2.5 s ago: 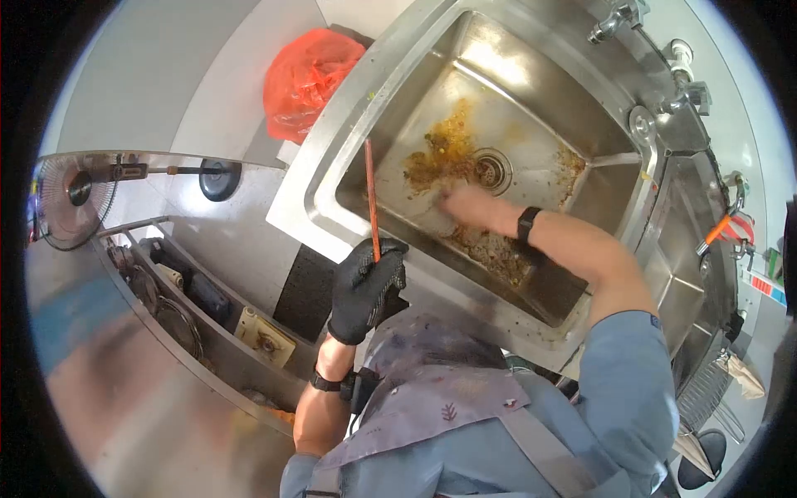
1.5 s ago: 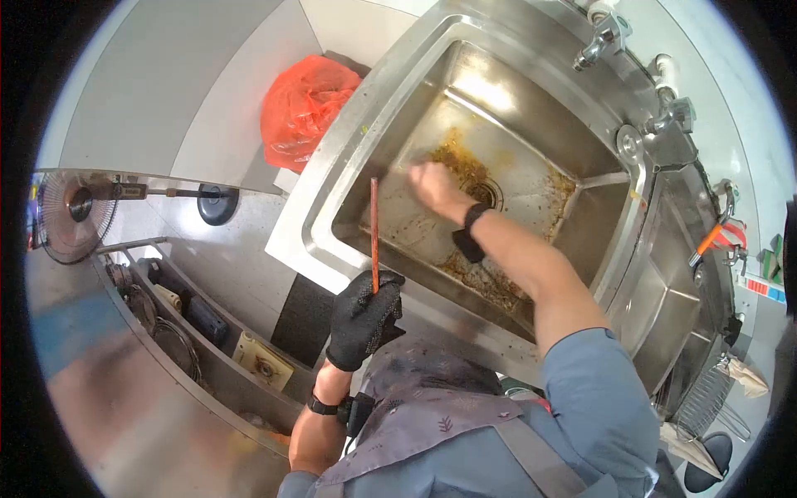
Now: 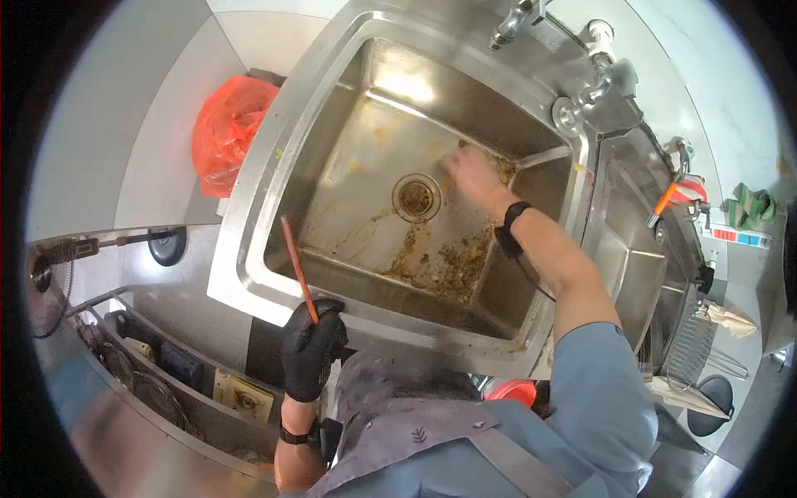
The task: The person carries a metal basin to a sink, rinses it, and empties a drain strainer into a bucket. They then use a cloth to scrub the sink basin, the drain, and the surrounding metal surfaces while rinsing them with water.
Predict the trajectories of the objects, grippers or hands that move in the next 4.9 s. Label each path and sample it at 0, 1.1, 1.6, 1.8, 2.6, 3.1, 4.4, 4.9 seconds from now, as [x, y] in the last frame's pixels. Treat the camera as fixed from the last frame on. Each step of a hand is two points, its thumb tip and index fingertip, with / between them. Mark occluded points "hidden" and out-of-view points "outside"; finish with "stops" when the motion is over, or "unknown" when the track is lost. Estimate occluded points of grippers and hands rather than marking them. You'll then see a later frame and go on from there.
reddish-brown chopstick: [306, 294] [308, 297] [312, 290] [316, 287] [317, 286] [320, 277] [340, 202] [375, 187]
gray steel wool scrubber: hidden hidden hidden hidden [452, 266] [445, 280] [421, 251] [454, 280]
left hand: [330, 316]/[337, 307] [333, 321]/[338, 311] [332, 321]/[340, 311] [336, 324]/[341, 315] [333, 323]/[340, 311] [335, 322]/[341, 311] [356, 209]/[368, 204] [382, 177]/[396, 172]
right hand: [458, 172]/[451, 161] [499, 183]/[501, 180] [476, 209]/[478, 211] [485, 204]/[486, 206] [467, 275]/[462, 271] [464, 294]/[462, 291] [435, 259]/[426, 255] [459, 283]/[459, 282]

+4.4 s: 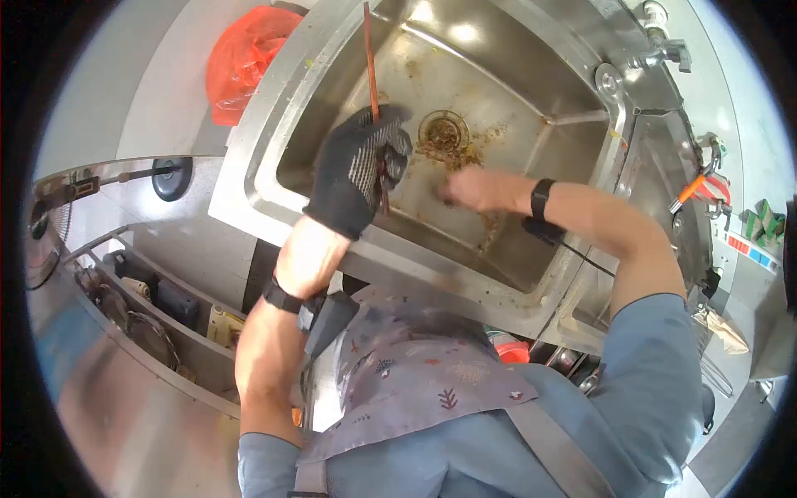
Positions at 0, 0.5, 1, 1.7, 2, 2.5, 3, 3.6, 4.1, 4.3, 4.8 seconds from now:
reddish-brown chopstick: [375, 110] [413, 104] [394, 111] [401, 89] [414, 81] [408, 78] [420, 63] [438, 98] [423, 91] [441, 93] [412, 77]
gray steel wool scrubber: [443, 188] [473, 224] hidden hidden hidden hidden hidden hidden hidden [445, 109] [415, 104]
left hand: [394, 117]/[406, 116] [423, 93]/[437, 92] [410, 116]/[426, 110] [413, 100]/[418, 99] [409, 105]/[409, 104] [397, 95]/[396, 89] [411, 76]/[412, 73] [423, 124]/[425, 119] [416, 126]/[410, 129] [436, 112]/[435, 117] [423, 107]/[422, 107]
right hand: [457, 198]/[449, 193] [478, 228]/[478, 226] [498, 170]/[499, 170] [478, 147]/[483, 143] [486, 130]/[487, 123] [456, 123]/[453, 113] [470, 140]/[473, 129] [461, 133]/[464, 127] [500, 127]/[502, 122] [451, 121]/[454, 118] [444, 165]/[441, 150]

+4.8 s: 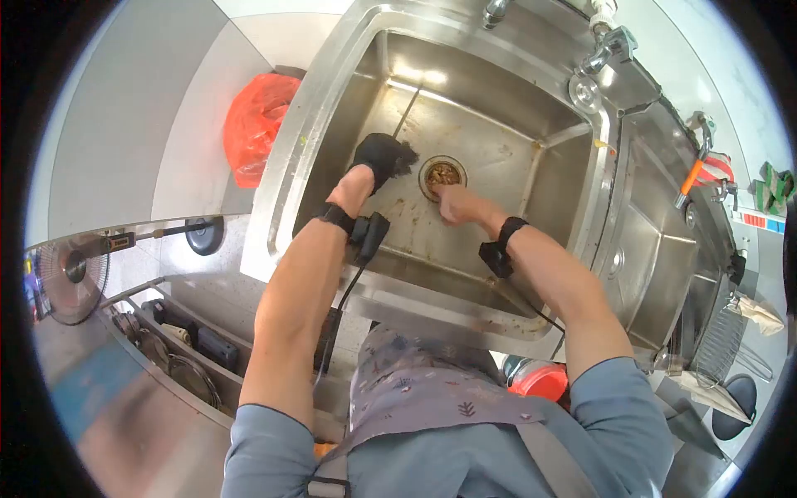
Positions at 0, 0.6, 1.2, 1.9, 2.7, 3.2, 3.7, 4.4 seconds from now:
reddish-brown chopstick: [397, 133] [394, 139] [395, 146] [406, 143] [577, 303] [608, 425] [561, 392] [572, 394]
round metal drain strainer: [442, 178] [443, 178] [443, 178] [490, 168] [613, 363] [603, 446] [557, 399] [556, 396]
gray steel wool scrubber: [405, 157] [398, 173] [402, 176] [424, 170] [576, 317] [596, 435] [554, 401] [566, 402]
left hand: [412, 159]/[411, 159] [411, 166]/[408, 174] [414, 170]/[411, 174] [431, 156]/[433, 168] [574, 321]/[587, 309] [601, 432]/[598, 431] [556, 402]/[554, 400] [569, 402]/[567, 401]
right hand: [443, 207]/[439, 194] [448, 202]/[445, 199] [449, 197]/[447, 191] [505, 204]/[501, 197] [595, 406]/[602, 405] [597, 459]/[598, 461] [562, 409]/[562, 406] [561, 407]/[562, 406]

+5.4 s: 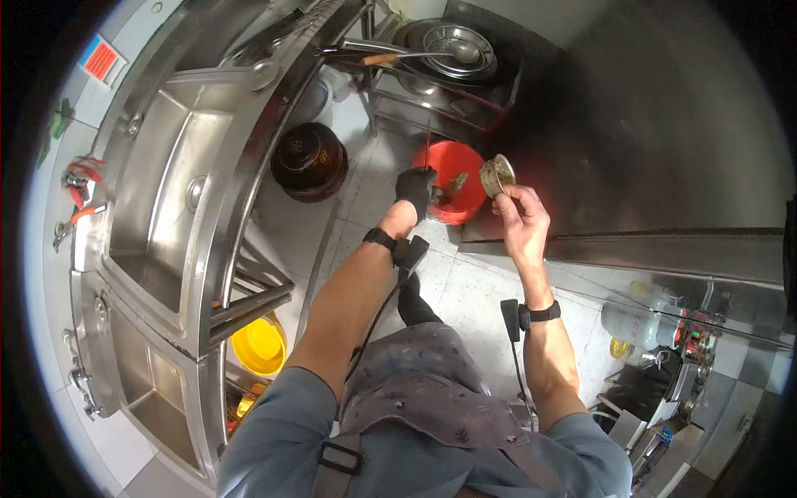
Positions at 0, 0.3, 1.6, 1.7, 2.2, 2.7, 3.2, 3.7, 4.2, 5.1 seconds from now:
reddish-brown chopstick: [427, 166] hidden [177, 460] [176, 456] [144, 427] [145, 429] [157, 416] [190, 335] [173, 352] [154, 449]
round metal drain strainer: [497, 176] [469, 169] [180, 375] stops
small orange food strip: [106, 310] [106, 310] [106, 310] [106, 310] [106, 310] [128, 332] [168, 364] [375, 215] hidden hidden
left hand: [436, 173]/[440, 177] [404, 199]/[409, 201] [174, 458]/[173, 453] [172, 454]/[171, 448] [145, 425]/[145, 419] [146, 428]/[146, 421] [171, 421]/[164, 410] [202, 344]/[204, 328] [181, 355]/[184, 345] [157, 448]/[155, 443]
right hand: [502, 198]/[503, 193] [470, 194]/[470, 188] [166, 394]/[166, 390] [158, 392]/[157, 386] [98, 316]/[98, 311] [114, 329]/[115, 324] [150, 370]/[154, 369] [367, 207]/[367, 207] [280, 153]/[280, 150] [109, 440]/[98, 423]

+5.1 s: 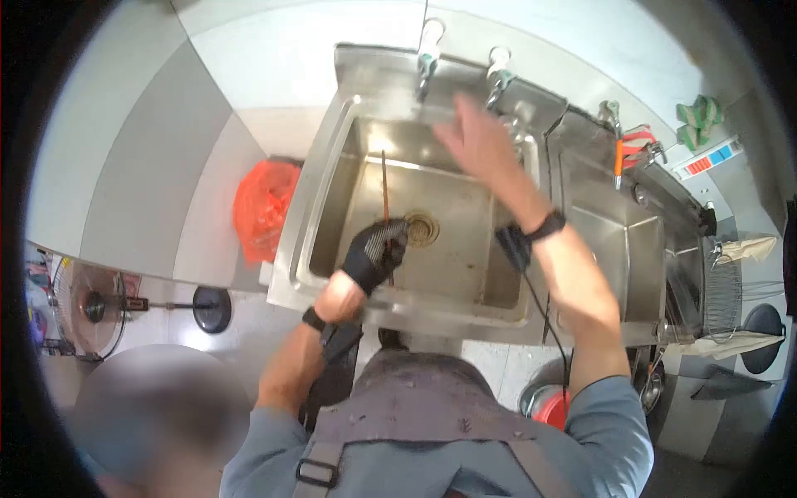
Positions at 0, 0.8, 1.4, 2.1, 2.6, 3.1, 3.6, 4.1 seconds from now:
reddish-brown chopstick: [386, 217] [370, 211] [393, 219] [392, 212] [405, 192] [454, 162] [466, 163] [471, 169]
left hand: [399, 232]/[405, 227] [379, 203]/[385, 203] [393, 201]/[404, 207] [402, 208]/[409, 214] [419, 194]/[427, 197] [469, 173]/[470, 170] [476, 170]/[476, 179] [474, 177]/[475, 186]
right hand: [438, 131]/[460, 113] [455, 75]/[449, 68] [462, 186]/[455, 184] [499, 85]/[509, 88] [523, 94]/[522, 94] [472, 132]/[470, 122] [475, 119]/[472, 118] [479, 128]/[477, 130]

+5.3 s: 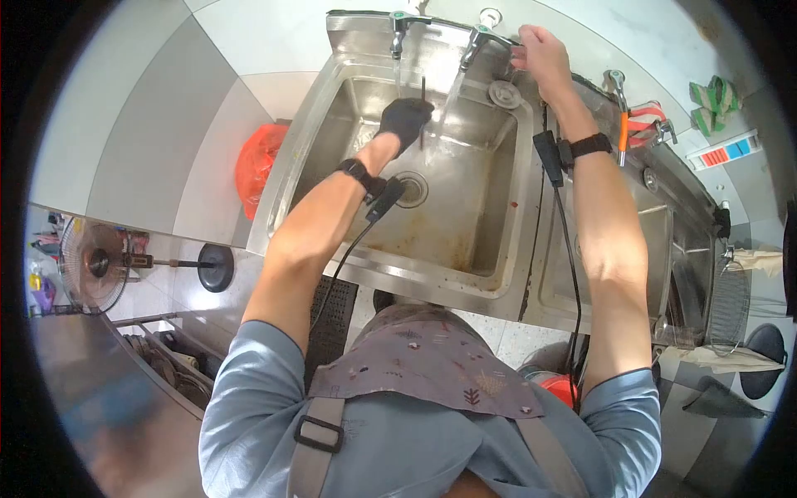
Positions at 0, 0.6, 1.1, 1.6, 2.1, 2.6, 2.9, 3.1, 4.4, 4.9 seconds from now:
reddish-brown chopstick: [422, 113] [357, 150] [369, 156] [370, 150] [402, 167] [422, 183] [420, 182] [418, 176] [397, 156] [408, 159]
chrome faucet lever with green cap: [491, 35] [480, 30] [479, 37] [477, 43] hidden hidden hidden hidden [486, 33] [486, 33]
left hand: [432, 115]/[429, 109] [363, 147]/[364, 144] [375, 155]/[379, 150] [374, 149]/[381, 145] [406, 164]/[411, 163] [425, 181]/[431, 181] [423, 179]/[429, 180] [419, 173]/[427, 172] [392, 147]/[403, 144] [406, 151]/[412, 150]
right hand: [521, 31]/[516, 31] [476, 31]/[486, 27] [478, 31]/[486, 34] [478, 35]/[491, 37] [494, 223]/[527, 195] [508, 304]/[549, 286] [436, 244]/[467, 217] [477, 247]/[508, 221] [521, 287]/[556, 282] [487, 210]/[509, 179]

